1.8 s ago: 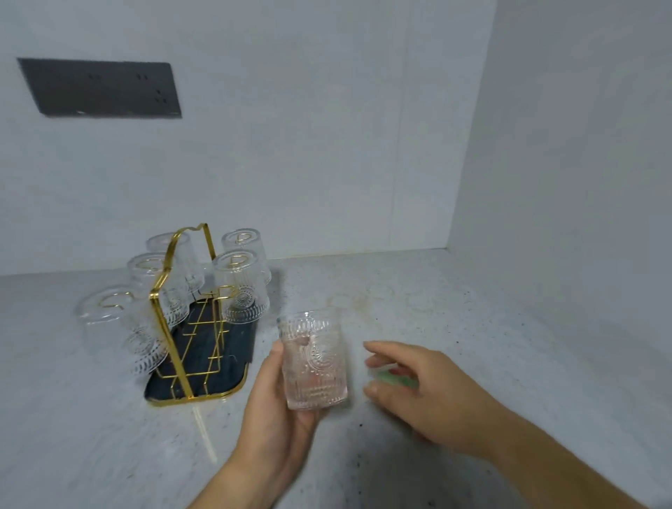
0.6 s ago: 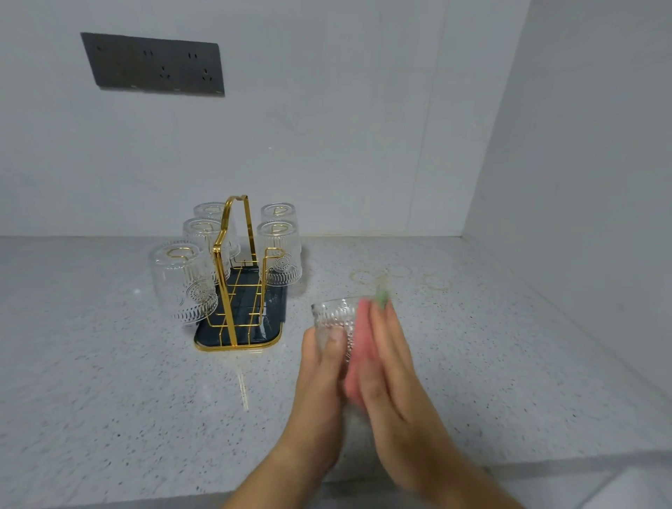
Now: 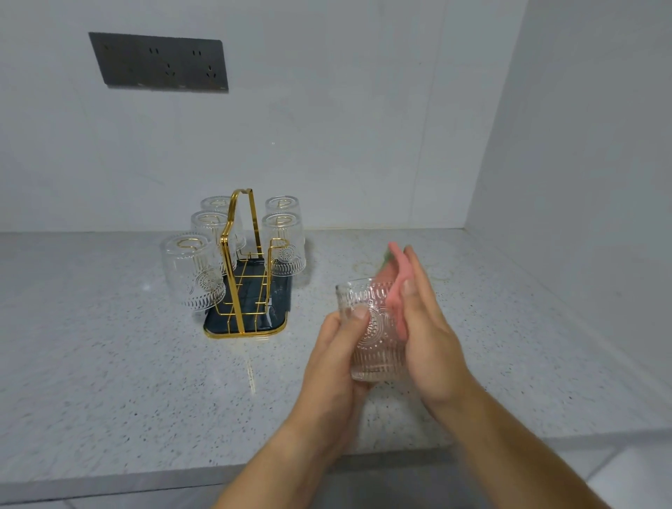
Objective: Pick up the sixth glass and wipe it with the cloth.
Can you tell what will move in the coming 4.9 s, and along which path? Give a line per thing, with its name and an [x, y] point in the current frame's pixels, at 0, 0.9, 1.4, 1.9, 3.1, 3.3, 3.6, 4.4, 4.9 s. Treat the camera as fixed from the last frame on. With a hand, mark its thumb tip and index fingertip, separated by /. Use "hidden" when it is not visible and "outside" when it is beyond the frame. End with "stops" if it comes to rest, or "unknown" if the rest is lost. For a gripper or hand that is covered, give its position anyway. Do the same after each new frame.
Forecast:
clear embossed drinking glass: [372, 330] [373, 331] [362, 322] [353, 320] [353, 306] [363, 310] [352, 306] [354, 315] [354, 330]
pink and green cloth: [396, 291] [395, 286] [388, 297] [383, 304] [379, 315] [390, 301] [377, 325] [440, 280] [366, 288]
left hand: [369, 306]/[383, 308] [358, 312]/[393, 299] [352, 301]/[391, 295] [345, 284]/[379, 279] [340, 270]/[368, 286] [344, 276]/[376, 284] [357, 290]/[368, 308] [358, 312]/[373, 300] [361, 320]/[374, 310]
right hand: [406, 281]/[397, 237] [405, 277]/[393, 230] [397, 290]/[393, 236] [393, 298]/[394, 243] [389, 308]/[397, 262] [404, 292]/[398, 250] [385, 322]/[395, 268] [455, 269]/[434, 282] [388, 295]/[376, 282]

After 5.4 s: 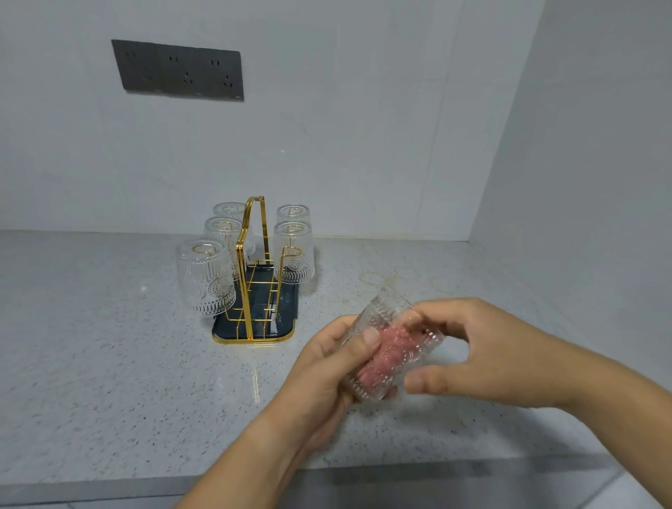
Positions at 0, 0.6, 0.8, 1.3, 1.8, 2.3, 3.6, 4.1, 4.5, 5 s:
clear embossed drinking glass: [390, 345] [403, 376] [399, 377] [397, 354] [408, 340] [396, 365] [405, 366] [382, 349] [384, 342] [394, 344]
pink and green cloth: [387, 355] [382, 377] [377, 387] [381, 362] [389, 351] [371, 378] [395, 376] [437, 337] [422, 344] [433, 346]
left hand: [390, 337]/[390, 328] [414, 379]/[389, 353] [412, 346]/[419, 357] [379, 319]/[378, 342] [392, 328]/[390, 330] [370, 312]/[415, 376] [386, 325]/[397, 365] [360, 318]/[384, 334] [365, 314]/[376, 330] [412, 365]/[372, 326]
right hand: [402, 389]/[383, 341] [399, 419]/[371, 391] [386, 430]/[367, 404] [383, 377]/[365, 377] [407, 356]/[374, 370] [390, 410]/[366, 398] [402, 402]/[388, 388] [438, 342]/[439, 336] [421, 345]/[441, 350] [430, 306]/[407, 342]

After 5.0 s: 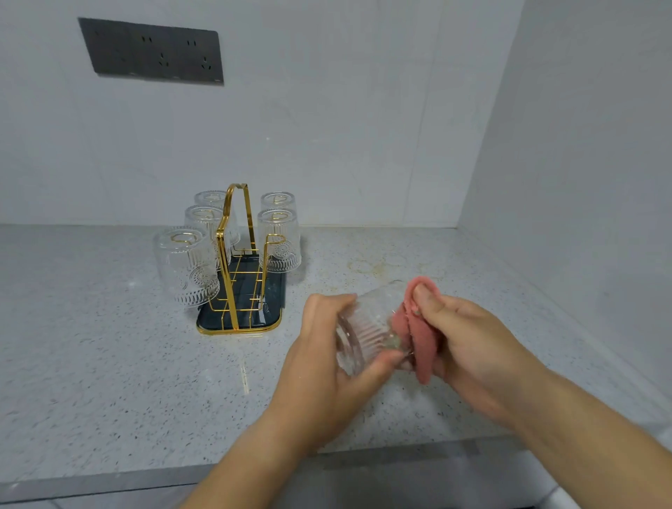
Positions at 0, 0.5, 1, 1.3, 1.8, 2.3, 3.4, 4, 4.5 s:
clear embossed drinking glass: [378, 329] [375, 334] [379, 323] [387, 331] [383, 332] [375, 332] [344, 314] [337, 296] [339, 302]
pink and green cloth: [417, 329] [408, 345] [420, 326] [427, 330] [424, 333] [426, 333] [394, 332] [380, 349] [375, 350]
left hand: [396, 348]/[356, 311] [366, 302]/[370, 328] [364, 301]/[393, 327] [391, 370]/[374, 302] [393, 370]/[381, 302] [401, 363]/[373, 309] [367, 293]/[364, 284] [361, 288]/[335, 268] [368, 307]/[343, 282]
right hand: [414, 289]/[390, 325] [401, 331]/[405, 368] [416, 323]/[408, 347] [419, 304]/[422, 347] [417, 317]/[423, 353] [423, 324]/[412, 355] [397, 319]/[367, 304] [391, 327]/[358, 313] [392, 330]/[355, 322]

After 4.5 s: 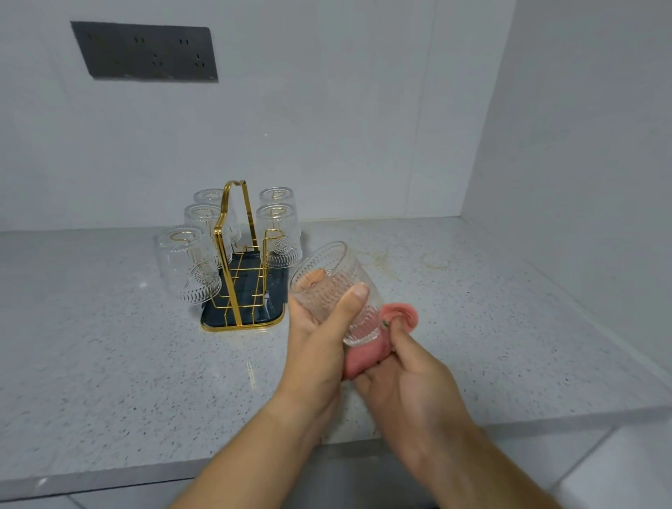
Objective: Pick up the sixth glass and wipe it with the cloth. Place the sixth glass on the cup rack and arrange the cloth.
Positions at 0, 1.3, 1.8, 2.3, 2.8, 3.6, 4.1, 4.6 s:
clear embossed drinking glass: [337, 294] [343, 303] [357, 297] [348, 320] [347, 319] [329, 221] [283, 215] [276, 248]
pink and green cloth: [376, 341] [374, 328] [402, 335] [438, 302] [425, 354] stops
left hand: [365, 299]/[341, 274] [364, 269]/[354, 282] [391, 309]/[352, 278] [385, 326]/[344, 286] [381, 320]/[346, 289] [286, 237]/[261, 226] [221, 192]/[251, 189] [233, 224]/[258, 217]
right hand: [392, 320]/[356, 314] [371, 349]/[373, 294] [405, 316]/[356, 311] [442, 297]/[422, 319] [416, 308]/[412, 293] [339, 203]/[341, 205] [268, 209]/[291, 164] [254, 248]/[281, 202]

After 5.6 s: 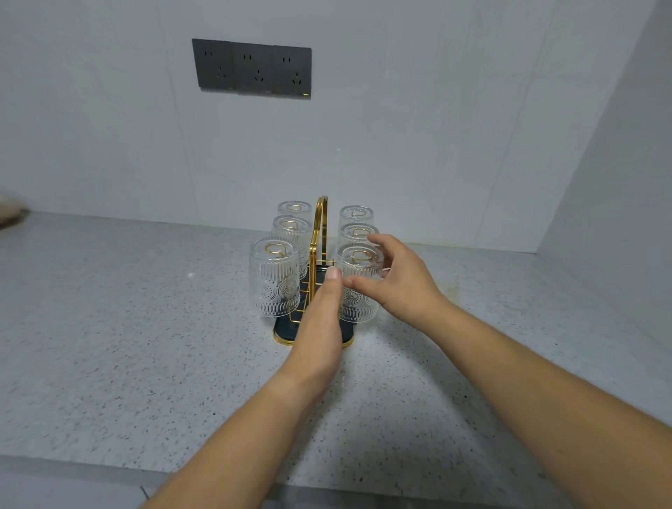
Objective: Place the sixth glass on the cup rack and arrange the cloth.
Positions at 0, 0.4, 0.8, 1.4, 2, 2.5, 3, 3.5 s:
pink and green cloth: [529, 417] [529, 417] [546, 415] [590, 399] outside outside outside outside
left hand: [336, 266]/[349, 256] [357, 307]/[355, 294] [503, 407]/[491, 382] [565, 362]/[566, 376] outside/[658, 422] outside/[656, 409] outside outside
right hand: [339, 280]/[367, 233] [404, 319]/[412, 287] [542, 418]/[541, 406] [582, 435]/[581, 376] outside outside outside outside

